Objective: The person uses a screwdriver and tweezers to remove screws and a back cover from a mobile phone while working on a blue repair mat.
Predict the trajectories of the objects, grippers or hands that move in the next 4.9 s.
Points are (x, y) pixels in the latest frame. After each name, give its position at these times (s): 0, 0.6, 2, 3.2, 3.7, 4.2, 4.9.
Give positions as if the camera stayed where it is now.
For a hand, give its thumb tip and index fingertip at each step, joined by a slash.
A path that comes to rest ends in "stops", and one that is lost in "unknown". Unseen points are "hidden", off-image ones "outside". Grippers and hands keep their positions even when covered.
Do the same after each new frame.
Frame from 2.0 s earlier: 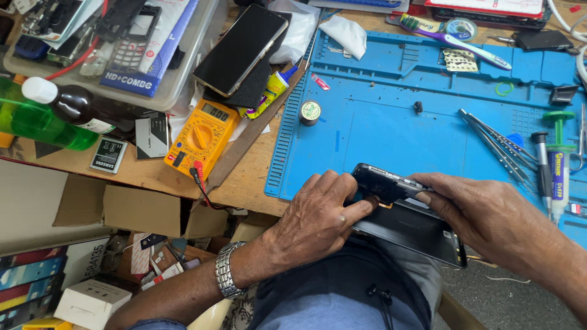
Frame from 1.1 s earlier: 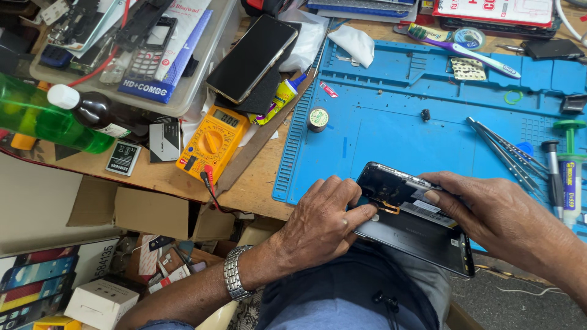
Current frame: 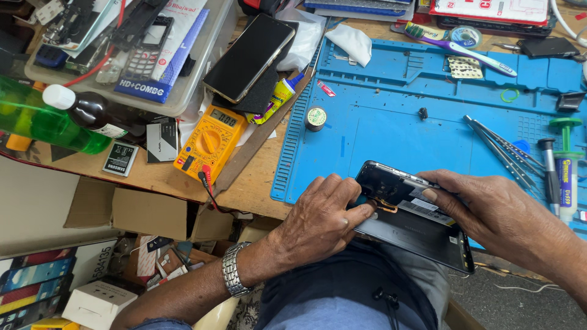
black smartphone with back cover: (413, 213) (413, 212) (406, 216) (405, 218) (417, 178) (451, 186) (460, 180)
left hand: (356, 219)/(369, 208) (357, 222)/(376, 206) (360, 224)/(368, 188) (363, 225)/(371, 186) (380, 203)/(357, 135) (406, 157)/(421, 137) (440, 168)/(449, 161)
right hand: (427, 201)/(421, 180) (425, 201)/(416, 179) (438, 229)/(414, 194) (430, 253)/(423, 210) (476, 217)/(457, 186) (481, 187)/(497, 139) (473, 186)/(477, 164)

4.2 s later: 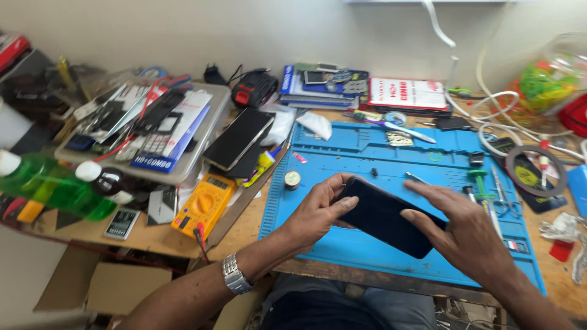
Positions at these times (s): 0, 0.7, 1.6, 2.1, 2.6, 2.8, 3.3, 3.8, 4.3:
black smartphone with back cover: (389, 217) (392, 211) (415, 208) (397, 211) (382, 213) (376, 214) (383, 212) (388, 219) (393, 216)
left hand: (356, 199)/(365, 186) (378, 204)/(384, 199) (379, 219)/(388, 198) (416, 205)/(416, 192) (429, 208)/(430, 199) (376, 205)/(381, 198) (366, 207)/(377, 194) (360, 212)/(374, 199) (355, 207)/(365, 197)
right hand: (407, 215)/(408, 183) (401, 215)/(400, 199) (441, 219)/(442, 198) (412, 219)/(412, 222) unknown

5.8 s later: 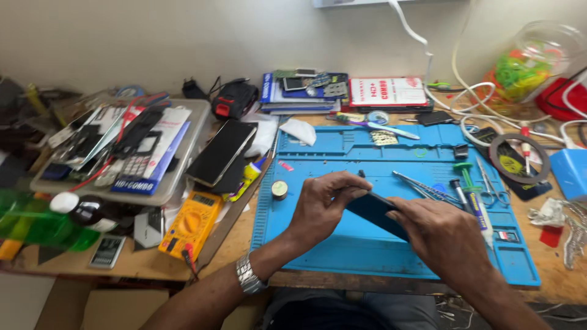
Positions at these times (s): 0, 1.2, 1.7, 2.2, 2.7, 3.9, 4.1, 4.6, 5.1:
black smartphone with back cover: (378, 212) (373, 217) (385, 164) (405, 193) (381, 204) (390, 190) (399, 202) (379, 206) (369, 204)
left hand: (362, 192)/(368, 188) (360, 208)/(363, 201) (352, 170)/(358, 150) (376, 194)/(384, 180) (363, 201)/(365, 188) (371, 198)/(372, 176) (372, 201)/(375, 187) (363, 203)/(366, 193) (357, 199)/(358, 182)
right hand: (392, 217)/(392, 200) (397, 226)/(377, 205) (406, 176)/(405, 152) (424, 202)/(458, 168) (404, 211)/(405, 197) (427, 197)/(431, 180) (428, 213)/(437, 188) (400, 214)/(399, 198) (389, 204)/(391, 194)

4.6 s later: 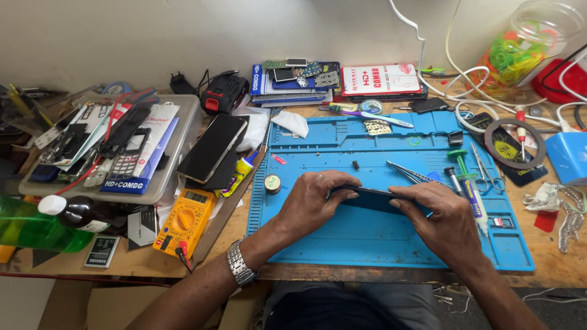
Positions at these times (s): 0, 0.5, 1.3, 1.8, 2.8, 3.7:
black smartphone with back cover: (372, 199) (362, 197) (364, 170) (343, 163) (333, 158) (340, 137)
left hand: (356, 196)/(359, 185) (351, 192)/(351, 175) (325, 138)/(393, 145) (306, 132)/(360, 133) (302, 132)/(347, 136) (310, 114)/(356, 118)
right hand: (394, 206)/(393, 190) (383, 196)/(384, 186) (387, 209)/(385, 189) (421, 199)/(427, 174) (431, 58)/(434, 47) (542, 263)/(556, 255)

